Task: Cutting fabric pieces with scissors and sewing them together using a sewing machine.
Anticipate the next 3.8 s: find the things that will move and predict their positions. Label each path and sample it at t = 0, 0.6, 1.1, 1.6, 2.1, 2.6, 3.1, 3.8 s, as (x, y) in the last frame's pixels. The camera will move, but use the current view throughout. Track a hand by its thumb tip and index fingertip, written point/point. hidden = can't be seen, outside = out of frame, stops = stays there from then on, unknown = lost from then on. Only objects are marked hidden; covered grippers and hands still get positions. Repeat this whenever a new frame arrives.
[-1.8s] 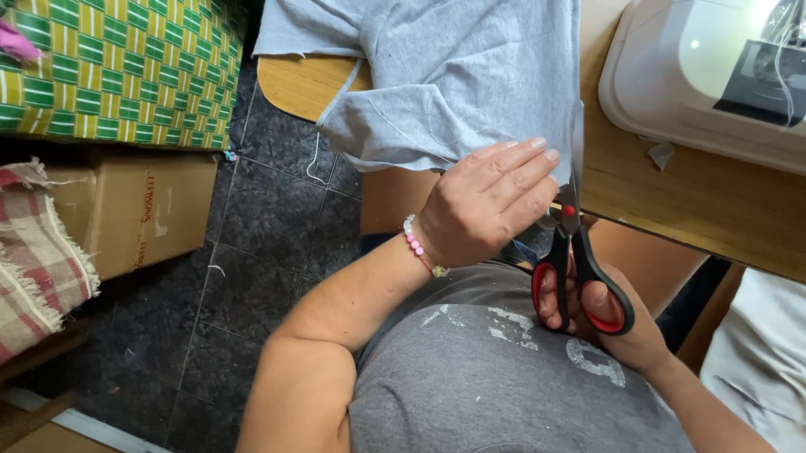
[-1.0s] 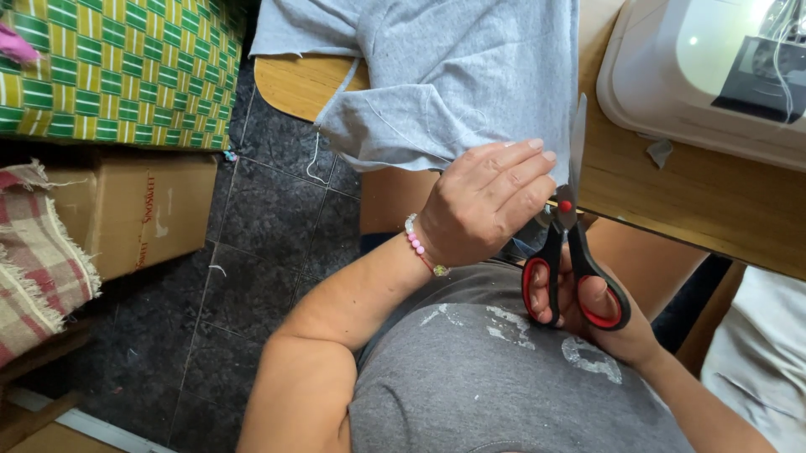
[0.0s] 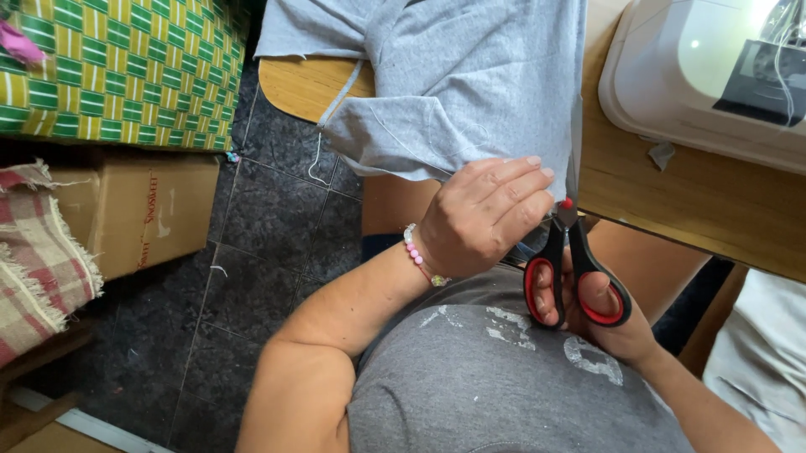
left hand: (546, 207)/(551, 197) (541, 167)/(538, 172) (533, 152)/(547, 154) (536, 146)/(534, 166) (529, 144)/(534, 158) (526, 143)/(533, 159) (532, 153)/(537, 157) (538, 162)/(533, 173)
right hand: (600, 273)/(534, 276) (610, 296)/(541, 298) (594, 292)/(532, 293) (596, 297)/(535, 295) (579, 293)/(526, 295) (578, 293)/(531, 298) (593, 285)/(529, 282) (595, 273)/(528, 272)

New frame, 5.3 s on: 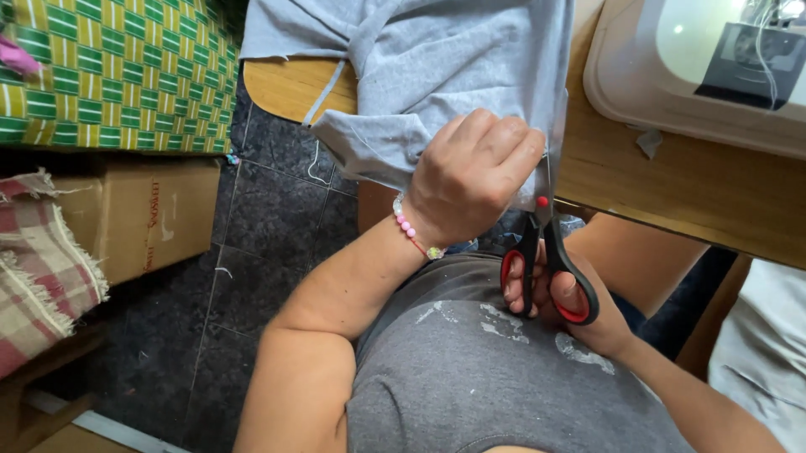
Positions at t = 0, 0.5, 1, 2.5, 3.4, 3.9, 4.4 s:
left hand: (524, 137)/(528, 143) (533, 138)/(532, 143) (538, 139)/(532, 149) (530, 141)/(529, 150) (534, 146)/(530, 157) (535, 153)/(530, 162) (535, 158)/(534, 164)
right hand: (567, 277)/(510, 272) (571, 272)/(512, 271) (591, 274)/(510, 269) (565, 279)/(518, 276) (571, 273)/(521, 277) (570, 267)/(523, 269) (574, 265)/(524, 268)

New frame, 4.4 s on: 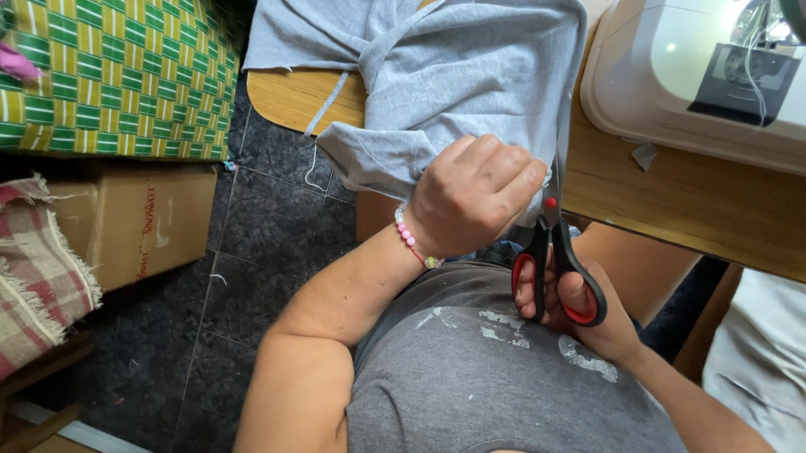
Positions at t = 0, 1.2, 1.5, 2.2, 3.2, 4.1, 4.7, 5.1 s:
light grey fabric piece: (466, 98) (469, 96) (466, 96) (468, 96) (469, 98) (471, 103) (509, 160) (488, 172)
left hand: (536, 167)/(535, 172) (533, 139)/(530, 166) (535, 138)/(532, 164) (528, 143)/(526, 166) (528, 155)/(525, 177) (525, 166)/(521, 183) (532, 100)/(535, 63) (549, 95)/(547, 45)
right hand: (573, 272)/(523, 274) (585, 284)/(523, 280) (583, 274)/(521, 272) (585, 276)/(519, 277) (579, 276)/(520, 273) (579, 269)/(524, 270) (568, 281)/(519, 283) (573, 286)/(525, 284)

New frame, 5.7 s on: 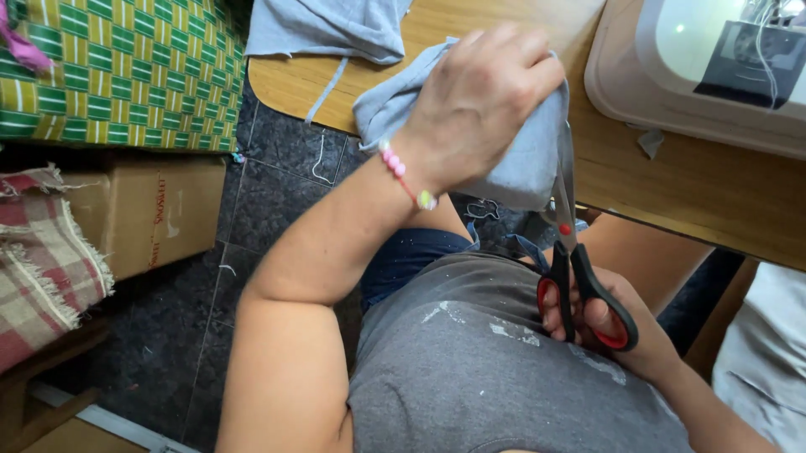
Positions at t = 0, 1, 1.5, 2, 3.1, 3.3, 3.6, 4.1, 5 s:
black and red scissors: (567, 239) (563, 240) (560, 229) (561, 227) (561, 208) (563, 202) (563, 199) (562, 191) (566, 180)
light grey fabric piece: (519, 157) (434, 108) (428, 106) stops
left hand: (541, 85)/(531, 92) (535, 164)/(549, 77) (536, 165)/(546, 73) (537, 168)/(544, 70) (537, 168)/(545, 71) (536, 169)/(542, 66) stops
right hand: (597, 307)/(549, 306) (576, 304)/(547, 308) (578, 294)/(540, 295) (589, 291)/(542, 296) (593, 269)/(543, 272) (598, 265)/(551, 252) (597, 260)/(545, 261) (592, 250)/(542, 259) (596, 241)/(549, 246)

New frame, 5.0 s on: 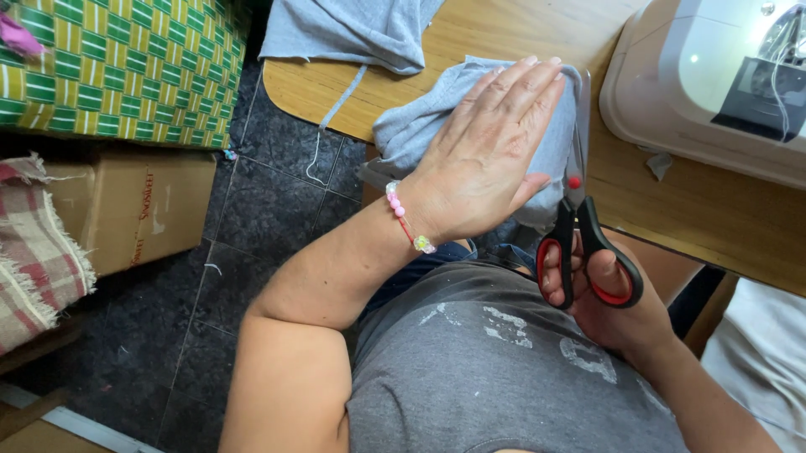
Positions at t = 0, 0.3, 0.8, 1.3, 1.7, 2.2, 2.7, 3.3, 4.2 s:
black and red scissors: (576, 196) (573, 198) (582, 221) (592, 242) (597, 238) (604, 240) (605, 239) (598, 241) (591, 244)
light grey fabric piece: (436, 118) (435, 118) (524, 164) (526, 180) (523, 176) (524, 170) (519, 171) (513, 180) (515, 192)
left hand: (546, 183)/(561, 83) (545, 183)/(560, 83) (574, 100)/(572, 80) (577, 141)/(553, 135) (577, 143)/(561, 139) (586, 111)/(567, 133) (586, 105)/(539, 134) (575, 144)/(547, 151) (569, 159)/(552, 163)
right hand: (606, 258)/(555, 259) (598, 260)/(554, 263) (604, 296)/(561, 294) (635, 323)/(572, 308) (649, 316)/(576, 300) (656, 321)/(591, 302) (661, 317)/(594, 306) (643, 320)/(593, 313) (633, 330)/(584, 304)

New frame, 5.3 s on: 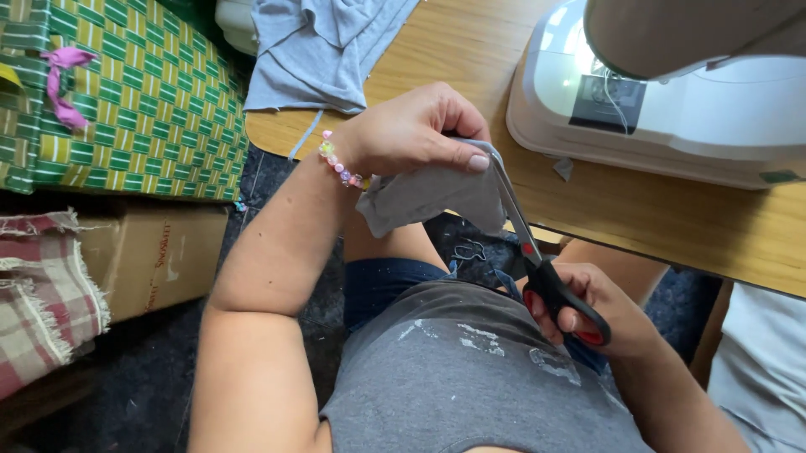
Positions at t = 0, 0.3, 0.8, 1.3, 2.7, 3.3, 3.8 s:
black and red scissors: (530, 254) (535, 257) (539, 264) (546, 263) (769, 253) (672, 257) (556, 242)
light grey fabric piece: (441, 193) (450, 197) (448, 200) (410, 193) (409, 61) stops
white sewing machine: (667, 91) (667, 91) (667, 91) (667, 91) (689, 91) (697, 81) (610, 93)
left hand: (488, 165)/(478, 175) (494, 169)/(482, 177) (504, 180)/(456, 158) (491, 174)/(457, 164) (530, 138)/(543, 7) (585, 126)/(587, 29) (453, 153)/(441, 128)
right hand: (567, 322)/(539, 316) (573, 326)/(543, 320) (579, 331)/(548, 326) (583, 329)/(556, 329) (697, 318)/(679, 272) (632, 325)/(614, 303) (557, 310)/(531, 299)

